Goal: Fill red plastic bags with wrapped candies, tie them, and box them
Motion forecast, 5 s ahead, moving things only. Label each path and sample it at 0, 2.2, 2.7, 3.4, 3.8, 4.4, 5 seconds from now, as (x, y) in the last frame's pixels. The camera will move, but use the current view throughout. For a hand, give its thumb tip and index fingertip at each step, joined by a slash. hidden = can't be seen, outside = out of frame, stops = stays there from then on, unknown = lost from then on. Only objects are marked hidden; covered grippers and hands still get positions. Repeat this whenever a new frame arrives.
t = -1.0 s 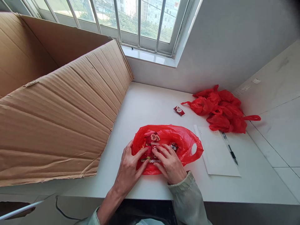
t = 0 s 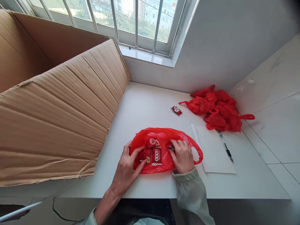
red plastic bag of candies: (164, 149) (164, 141) (168, 145) (179, 143) (166, 148) (222, 163) (188, 154)
left hand: (143, 158)/(145, 148) (100, 91)/(101, 90) (129, 168)/(119, 124) (94, 96)/(99, 91) unknown
right hand: (172, 149)/(170, 140) (243, 113)/(241, 107) (206, 172)/(215, 133) (254, 110)/(246, 106) (242, 123)/(242, 105) unknown

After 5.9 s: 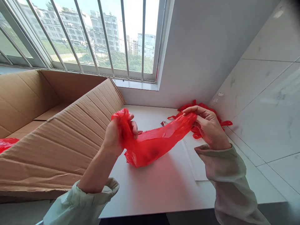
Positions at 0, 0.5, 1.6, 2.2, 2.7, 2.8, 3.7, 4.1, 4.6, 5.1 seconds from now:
red plastic bag of candies: (152, 144) (148, 149) (156, 163) (154, 160) (143, 171) (143, 170) (154, 173) (151, 165) (148, 166) (147, 170)
left hand: (130, 115)/(133, 122) (148, 132)/(149, 138) (170, 172)/(163, 162) unknown
right hand: (190, 117)/(184, 114) (153, 134)/(152, 135) (124, 155)/(125, 152) (162, 136)/(162, 137) (161, 167)/(163, 171) (161, 176)/(161, 177) (161, 144)/(151, 146) (164, 141)/(161, 148) (177, 145)/(174, 144) (150, 160)/(142, 149)

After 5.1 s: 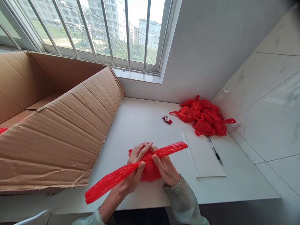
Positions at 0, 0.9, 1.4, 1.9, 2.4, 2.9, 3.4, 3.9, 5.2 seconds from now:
red plastic bag of candies: (149, 166) (149, 164) (146, 164) (145, 164) (142, 168) (145, 171) (142, 170) (141, 170) (144, 176)
left hand: (147, 163)/(152, 145) (138, 157)/(144, 146) (137, 160)/(141, 147) (130, 163)/(133, 163) (143, 169)/(140, 182) (143, 156)/(138, 165) (147, 162)/(144, 171) (143, 161)/(136, 166) (138, 163)/(142, 163)
right hand: (153, 156)/(144, 144) (161, 150)/(155, 150) (160, 152)/(155, 148) (159, 149)/(155, 145) (153, 153)/(147, 155) (154, 153)/(152, 155) (144, 171)/(139, 154) (149, 167)/(149, 174) (145, 162)/(140, 160)

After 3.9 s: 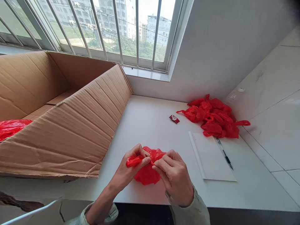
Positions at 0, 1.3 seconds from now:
red plastic bag of candies: (148, 166) (150, 172)
left hand: (151, 157)/(144, 162) (146, 159)/(149, 159)
right hand: (156, 163)/(156, 171) (151, 159)/(147, 157)

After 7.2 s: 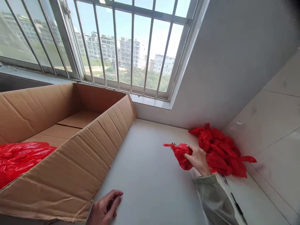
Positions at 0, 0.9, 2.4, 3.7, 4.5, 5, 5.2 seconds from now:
red plastic bag of candies: (183, 156) (147, 187) (153, 217) (151, 202) (157, 190) (154, 194) (160, 188)
right hand: (186, 152)/(185, 151) (159, 182)/(160, 173) (156, 221)/(159, 206) (182, 196)/(183, 192) (195, 179)/(192, 180) (225, 217)/(241, 215) (172, 196)/(165, 185)

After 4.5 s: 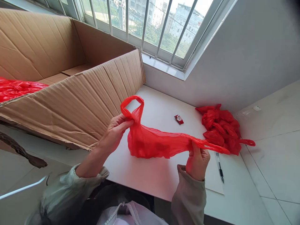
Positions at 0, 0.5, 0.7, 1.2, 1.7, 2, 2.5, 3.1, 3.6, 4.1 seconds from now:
red plastic bag of candies: (157, 142) (158, 139) (162, 138) (159, 147) (158, 151) (151, 154) (150, 150) (150, 154) (152, 154) (153, 152)
left hand: (133, 121)/(135, 123) (140, 147)/(140, 140) (158, 145)/(162, 144) (148, 154)/(140, 157) (140, 146)/(133, 153) (123, 152)/(129, 146) (128, 155)/(141, 128) (132, 149)/(142, 136) (141, 160)/(143, 162) (141, 162)/(141, 162)
right hand: (193, 142)/(189, 143) (219, 168)/(237, 169) (171, 148)/(167, 138) (161, 160)/(165, 172) (175, 156)/(171, 159) (169, 161)/(169, 155) (171, 161)/(171, 156) (170, 148)/(169, 152) (163, 164)/(152, 156) (147, 154)/(151, 141)

